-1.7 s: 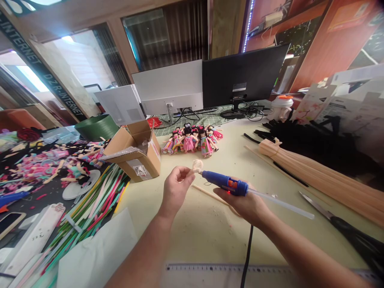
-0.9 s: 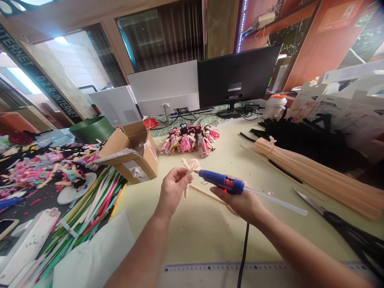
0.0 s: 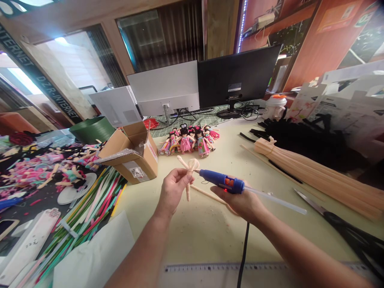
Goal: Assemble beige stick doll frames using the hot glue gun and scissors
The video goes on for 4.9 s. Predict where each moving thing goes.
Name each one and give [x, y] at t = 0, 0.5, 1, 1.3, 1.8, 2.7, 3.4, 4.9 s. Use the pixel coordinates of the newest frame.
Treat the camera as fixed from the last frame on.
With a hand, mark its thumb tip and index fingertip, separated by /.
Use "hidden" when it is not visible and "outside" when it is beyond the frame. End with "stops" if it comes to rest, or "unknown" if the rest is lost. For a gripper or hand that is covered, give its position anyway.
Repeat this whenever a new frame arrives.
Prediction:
beige pipe-cleaner doll frame: [190, 172] [188, 172] [175, 166] [178, 168] [176, 166] [185, 170] [189, 173] [192, 177]
blue hot glue gun: [223, 182] [224, 179] [230, 173] stops
short beige pipe cleaner: [208, 195] [208, 195] [208, 195] [208, 195] [205, 195] [203, 173] [205, 177] [202, 181]
left hand: [191, 174]/[189, 172] [189, 173]/[189, 172] [176, 167]/[177, 167] [178, 168]/[179, 169] [177, 168]/[176, 168] [185, 173]/[180, 175] [190, 177]/[187, 177] [191, 177]/[189, 180]
right hand: [211, 187]/[216, 189] [213, 185]/[215, 186] [225, 175]/[224, 178] [228, 176]/[232, 180] [222, 204]/[229, 214] [211, 179]/[203, 175] [213, 182]/[199, 177] [213, 187]/[196, 180]

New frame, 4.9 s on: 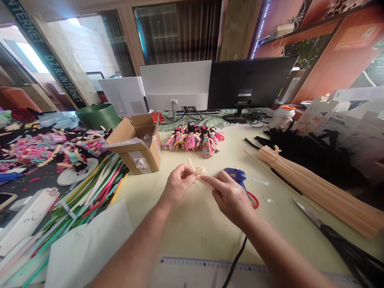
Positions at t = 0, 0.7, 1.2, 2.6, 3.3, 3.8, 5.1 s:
short beige pipe cleaner: [205, 180] [205, 184] [206, 184] [213, 178] [211, 178] [208, 179] [203, 182]
left hand: [196, 175]/[193, 177] [197, 178]/[191, 175] [197, 178]/[191, 175] [201, 174]/[201, 177] [204, 178]/[202, 177] [203, 179]/[204, 179] [208, 179]/[203, 179]
right hand: [217, 187]/[201, 178] [214, 186]/[200, 179] [213, 184]/[202, 182] [207, 182]/[208, 188] [210, 183]/[210, 190] [210, 184]/[211, 192] [211, 183]/[217, 193]

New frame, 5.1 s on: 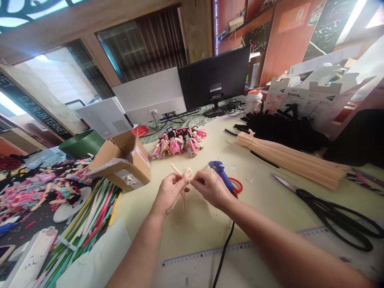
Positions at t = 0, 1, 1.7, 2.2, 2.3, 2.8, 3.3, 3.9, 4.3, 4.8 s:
beige pipe-cleaner doll frame: [184, 178] [179, 179] [168, 177] [170, 179] [170, 180] [174, 181] [178, 183] stops
blue hot glue gun: [218, 169] [218, 169] [218, 169] [214, 158] [213, 156] [214, 164] [210, 174] [208, 178] stops
short beige pipe cleaner: [190, 181] [188, 181] [187, 184] [183, 189] [181, 190] [191, 192] [197, 197] [199, 198] stops
left hand: [189, 177]/[187, 178] [181, 179]/[180, 179] [165, 174]/[167, 175] [168, 175]/[172, 178] [169, 174]/[173, 177] [173, 175]/[178, 181] [178, 177]/[181, 183] stops
right hand: [193, 180]/[200, 187] [192, 182]/[196, 187] [223, 179]/[235, 181] unknown

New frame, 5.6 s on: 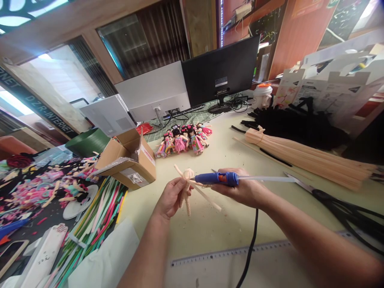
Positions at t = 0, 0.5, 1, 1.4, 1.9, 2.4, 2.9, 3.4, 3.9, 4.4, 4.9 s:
blue hot glue gun: [218, 178] [218, 179] [222, 171] [220, 173] [218, 174] [218, 174] [218, 174] [219, 174] [234, 156] [244, 159] [245, 162]
short beige pipe cleaner: [208, 198] [207, 199] [199, 196] [166, 180] [164, 179] [164, 179] [164, 179] [162, 179] [164, 178] [163, 178] [198, 187]
left hand: [186, 178]/[189, 184] [186, 179]/[189, 184] [185, 178]/[189, 184] [186, 179]/[190, 185] [189, 180]/[192, 185] [189, 180]/[192, 186] [189, 181]/[193, 186] [189, 181]/[193, 186] [187, 179]/[188, 187] [184, 177]/[185, 181] [194, 178]/[191, 176]
right hand: [211, 185]/[222, 189] [211, 185]/[222, 189] [215, 178]/[218, 185] [214, 179]/[213, 182] [212, 180]/[208, 182] [212, 181]/[213, 184] [212, 182]/[212, 183] [213, 180]/[209, 181] [230, 160]/[233, 169] [250, 175]/[260, 177] [198, 204]/[207, 193]

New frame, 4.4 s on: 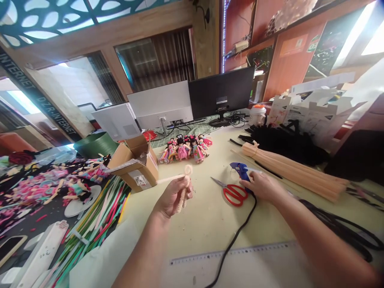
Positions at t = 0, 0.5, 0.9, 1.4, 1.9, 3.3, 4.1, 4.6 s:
beige pipe-cleaner doll frame: [187, 181] [191, 180] [189, 182] [190, 183] [192, 182] [195, 183] [194, 182] [192, 182]
short beige pipe cleaner: [170, 178] [200, 190] [200, 184] [202, 180] [203, 179] [205, 180] [203, 182] [201, 183]
left hand: [189, 179]/[189, 183] [197, 181]/[194, 180] [195, 181]/[191, 182] [194, 180]/[194, 183] [195, 180]/[196, 183] [195, 182]/[200, 186] [195, 180]/[195, 188] [192, 182]/[194, 188]
right hand: [245, 183]/[254, 186] [201, 199]/[209, 192] [207, 182]/[209, 188] [211, 179]/[210, 183] [210, 179]/[209, 182] [210, 182]/[210, 186] [208, 186]/[207, 190] [206, 187]/[207, 191]

